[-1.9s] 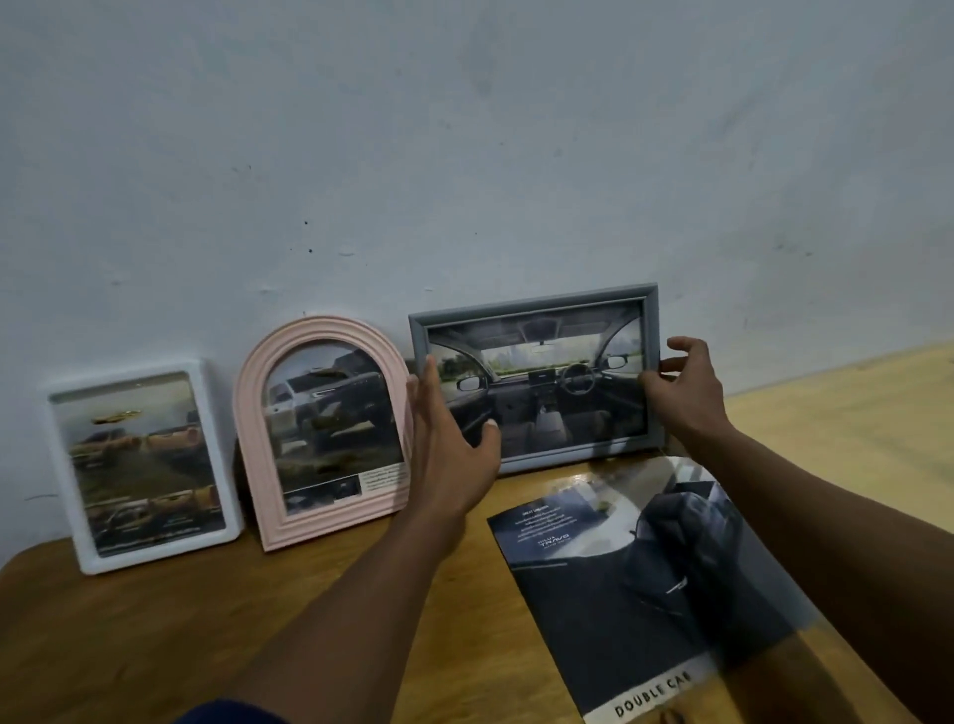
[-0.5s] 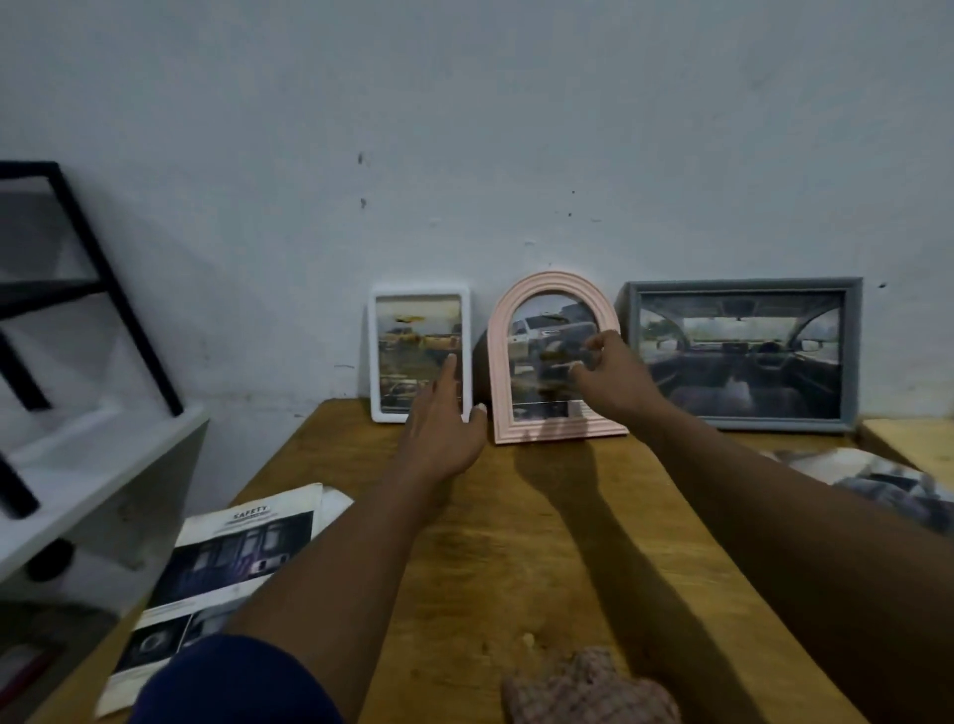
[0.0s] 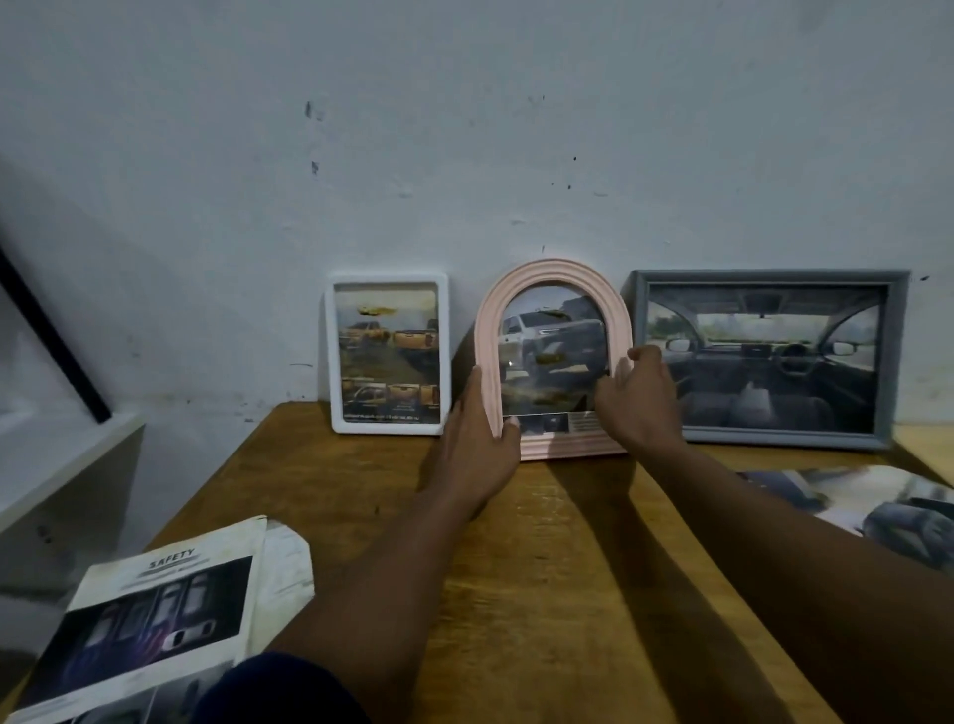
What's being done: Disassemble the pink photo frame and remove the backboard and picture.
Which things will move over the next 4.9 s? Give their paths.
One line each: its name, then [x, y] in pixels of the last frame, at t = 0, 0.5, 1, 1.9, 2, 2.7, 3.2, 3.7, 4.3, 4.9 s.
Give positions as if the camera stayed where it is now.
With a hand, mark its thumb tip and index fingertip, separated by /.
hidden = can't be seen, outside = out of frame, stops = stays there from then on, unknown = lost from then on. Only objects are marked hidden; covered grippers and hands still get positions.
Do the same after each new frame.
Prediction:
pink arched photo frame: [555, 358] [540, 407] [665, 517] [565, 563] [565, 562] [564, 567] [563, 570] [561, 581] [558, 583] [562, 687]
brown arched backboard: hidden hidden hidden [566, 578] [566, 574] [562, 571] [559, 566] [559, 563] [557, 563] [563, 558]
arched picture with white truck and dashboard print: [553, 355] [534, 395] [642, 483] hidden hidden hidden hidden hidden hidden hidden
left hand: [516, 417]/[476, 361] [470, 444]/[446, 404] [535, 384]/[533, 389] [518, 497]/[494, 457] [514, 496]/[486, 455] [515, 493]/[474, 453] [521, 493]/[480, 448] [534, 510]/[476, 433] [536, 511]/[465, 436] [530, 500]/[466, 440]
right hand: [601, 378]/[627, 352] [629, 387]/[643, 357] [630, 366]/[657, 362] [566, 484]/[586, 445] [558, 479]/[577, 444] [519, 471]/[531, 433] [497, 451]/[527, 425] [492, 431]/[526, 390] [497, 437]/[532, 402] [495, 419]/[536, 384]

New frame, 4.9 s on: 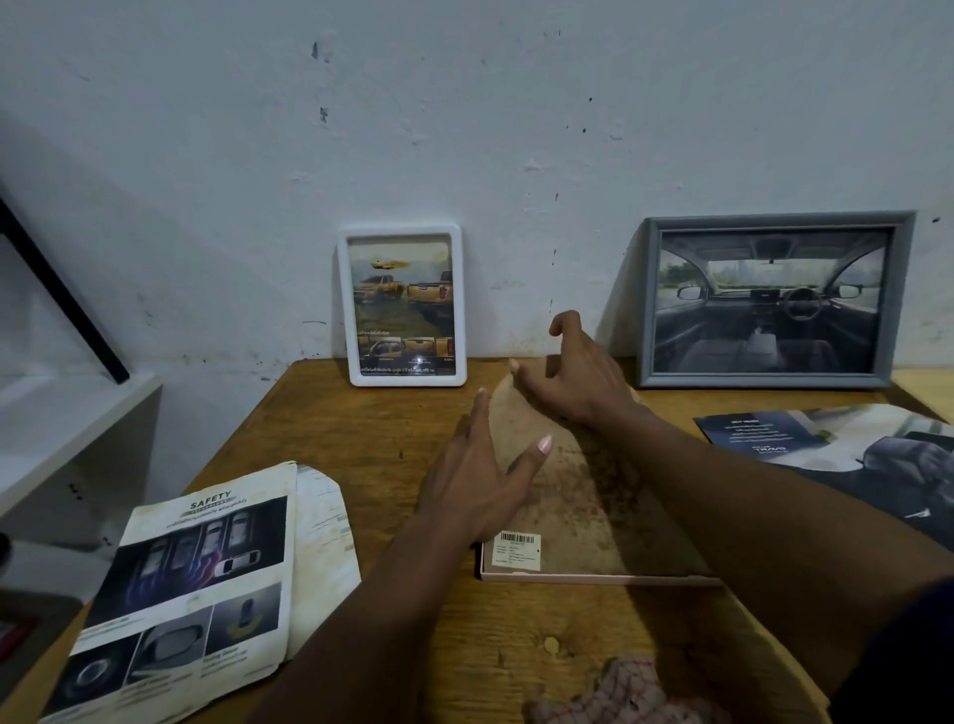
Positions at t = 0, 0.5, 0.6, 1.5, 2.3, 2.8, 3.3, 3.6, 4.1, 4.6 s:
pink arched photo frame: [593, 575] [547, 491] stops
brown arched backboard: [586, 478] [585, 457] [574, 453] [816, 428] [764, 509] stops
arched picture with white truck and dashboard print: hidden hidden hidden [540, 475] [540, 475] [553, 477] [579, 451] [841, 441] outside outside
left hand: [548, 436]/[483, 385] [551, 431]/[474, 354] [543, 427]/[468, 352] [763, 422]/[697, 353] [728, 491]/[695, 429] [506, 459]/[487, 413] [538, 451]/[514, 397] [745, 448]/[701, 389] outside/[898, 516] [919, 520]/[902, 485]
right hand: [511, 364]/[549, 331] [572, 346]/[589, 308] [603, 375]/[619, 340] [845, 393]/[828, 370] [783, 483]/[773, 457] [572, 483]/[587, 425] [593, 430]/[602, 356] [818, 406]/[839, 322] outside outside/[915, 467]

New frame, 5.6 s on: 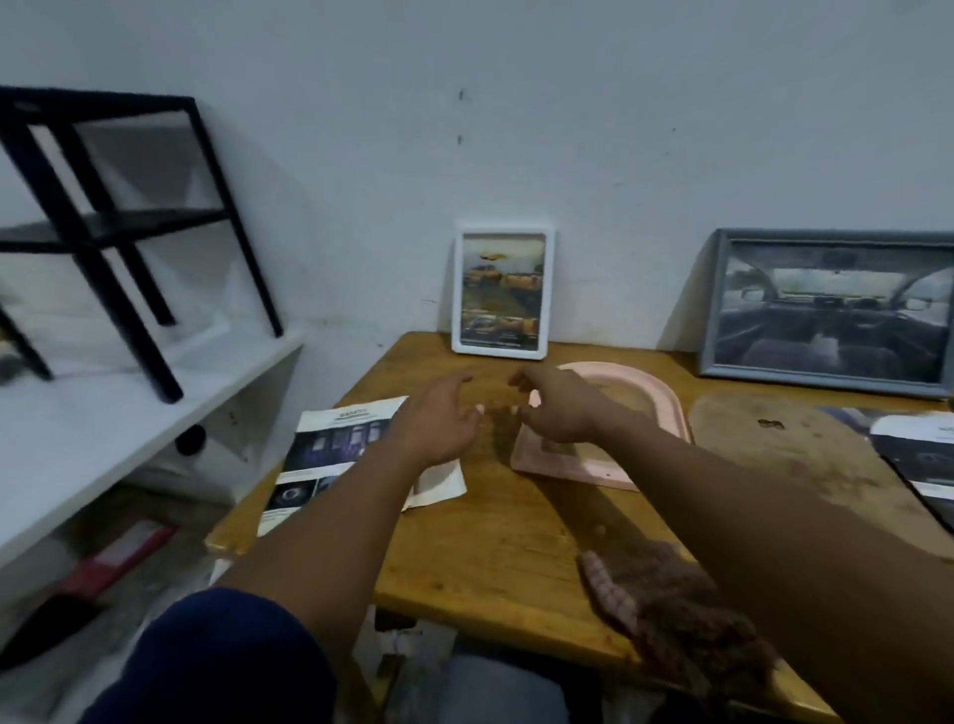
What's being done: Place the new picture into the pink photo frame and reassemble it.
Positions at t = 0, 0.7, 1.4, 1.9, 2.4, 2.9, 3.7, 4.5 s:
brown arched backboard: [797, 455] [797, 455] [797, 455] [797, 455] [797, 455] [797, 455] [777, 460] [780, 450]
arched picture of dark truck with white back: [440, 481] [415, 458] [412, 456] [435, 423] [578, 415] [585, 420] [613, 426] [580, 420]
safety brochure page: [325, 460] [321, 461] [320, 457] [349, 448] [356, 451] [365, 460] stops
left hand: [481, 404]/[469, 368] [394, 450]/[399, 416] [393, 444]/[396, 414] [404, 445]/[405, 409] [494, 421]/[486, 386] [542, 420]/[539, 393] [603, 412]/[603, 392] [696, 447]/[693, 416]
right hand: [511, 413]/[504, 381] [409, 461]/[416, 413] [408, 456]/[408, 398] [451, 399]/[441, 350] [637, 390]/[624, 354] [623, 436]/[624, 403] [757, 425]/[816, 402] [761, 451]/[865, 396]

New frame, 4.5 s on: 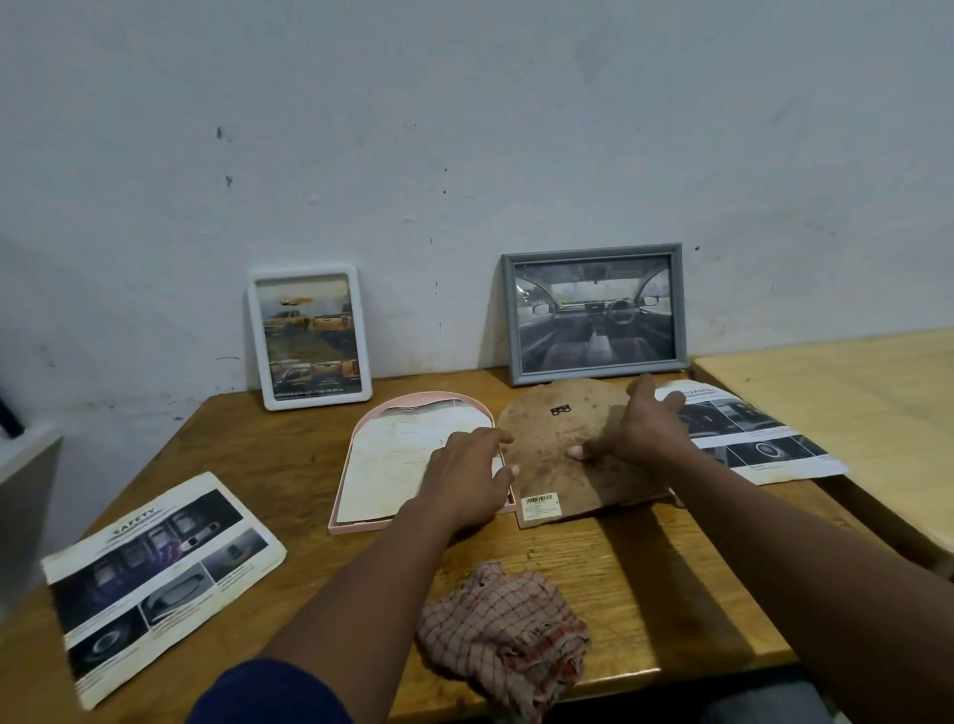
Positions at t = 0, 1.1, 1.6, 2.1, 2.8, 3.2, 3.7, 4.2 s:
pink arched photo frame: [417, 461] [417, 461] [422, 464] [425, 459] [425, 459] [420, 459] [446, 449] [465, 405]
brown arched backboard: [578, 448] [430, 452] [437, 460] [443, 471] [443, 475] [436, 469] [460, 454] hidden
arched picture of dark truck with white back: [410, 460] hidden hidden hidden hidden hidden hidden [472, 397]
left hand: [516, 461]/[512, 431] [375, 457]/[370, 434] [383, 440]/[372, 408] [403, 434]/[396, 397] [408, 433]/[397, 395] [412, 448]/[392, 411] [451, 435]/[410, 394] [430, 290]/[419, 298]
right hand: [567, 451]/[632, 385] [435, 446]/[464, 417] [430, 430]/[443, 395] [425, 426]/[427, 386] [430, 425]/[431, 395] [439, 433]/[445, 412] [499, 390]/[510, 380] [481, 289]/[473, 292]

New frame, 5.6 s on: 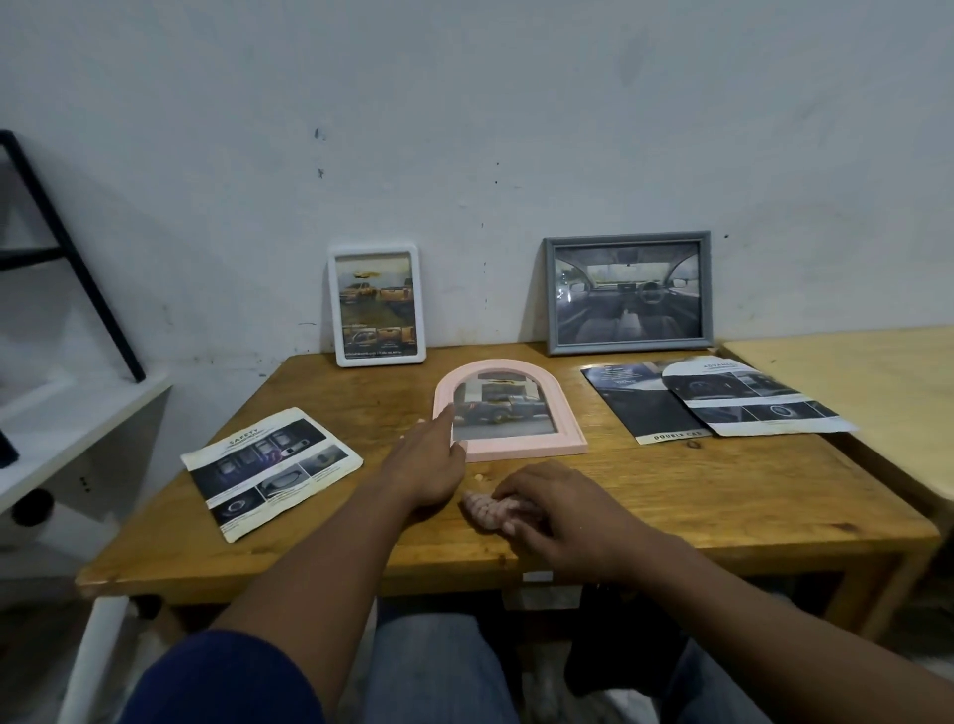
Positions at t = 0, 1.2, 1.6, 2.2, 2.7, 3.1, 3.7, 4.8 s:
arched picture of dark truck with white back: [502, 406] [479, 399] [485, 398] [487, 398] [495, 402] [504, 397] [506, 397] [496, 402]
checkered cloth: [499, 512] [510, 386] [510, 405] [518, 411] [542, 441] [537, 382] [484, 453] [472, 403]
left hand: [465, 442]/[455, 401] [462, 389]/[443, 341] [455, 385]/[435, 341] [451, 381]/[431, 353] [449, 381]/[433, 356] [481, 396]/[463, 369] [473, 384]/[453, 370] [464, 378]/[451, 360]
right hand: [505, 526]/[492, 495] [485, 405]/[497, 395] [502, 410]/[496, 402] [492, 433]/[497, 410] [546, 429]/[522, 426] [537, 374]/[529, 359] [474, 459]/[465, 423] [526, 407]/[539, 380]

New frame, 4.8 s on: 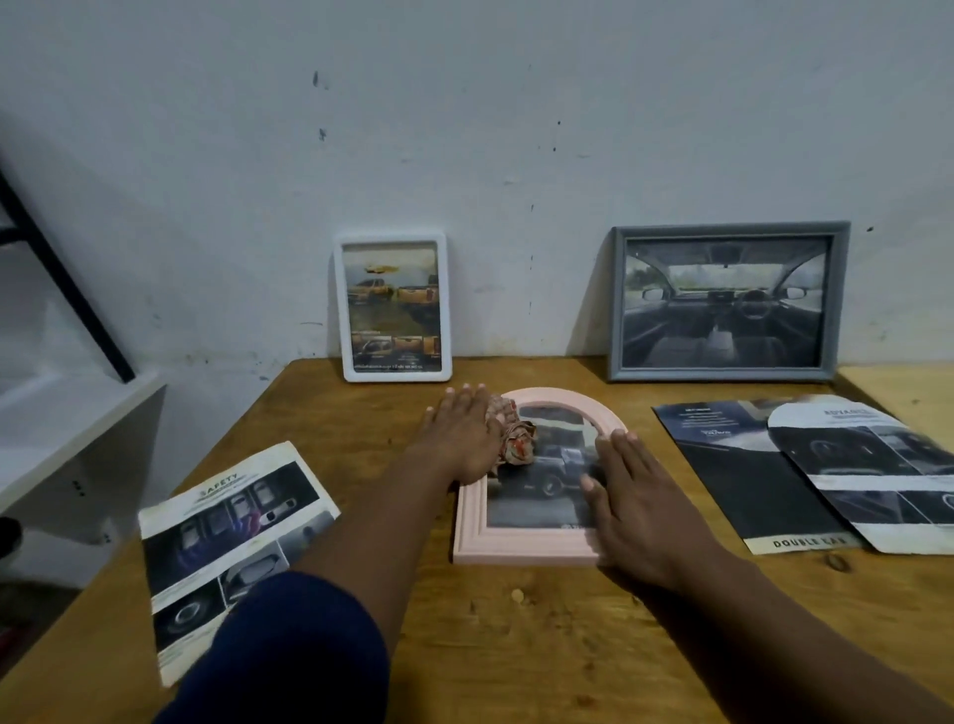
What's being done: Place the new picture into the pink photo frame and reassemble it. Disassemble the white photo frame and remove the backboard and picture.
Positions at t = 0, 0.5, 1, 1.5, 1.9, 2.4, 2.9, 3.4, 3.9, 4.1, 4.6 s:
pink arched photo frame: [543, 476] [551, 476] [561, 474] [552, 471] [560, 472] [531, 315] [540, 297] stops
arched picture of dark truck with white back: [544, 469] [545, 486] [552, 469] [551, 465] [559, 466] [531, 313] [540, 297] stops
checkered cloth: [507, 433] [472, 420] [583, 412] [595, 596] [616, 599] [616, 599] [616, 599] [616, 599] [616, 599] [616, 599] hidden
left hand: [499, 415]/[483, 384] [457, 421]/[425, 376] [498, 436]/[475, 382] [502, 443]/[480, 392] [510, 476]/[490, 433] [505, 380]/[461, 308] [520, 363]/[483, 291] [521, 367]/[490, 303] [423, 349]/[394, 271] [402, 355]/[373, 288] [387, 343]/[342, 298]
right hand: [585, 477]/[601, 431] [478, 424]/[463, 406] [595, 427]/[591, 416] [631, 633]/[596, 613] [606, 484]/[625, 460] [584, 374]/[610, 320] [572, 362]/[596, 318] [572, 352]/[589, 316] [486, 307]/[500, 261] [448, 325]/[461, 284] [424, 335]/[447, 295]

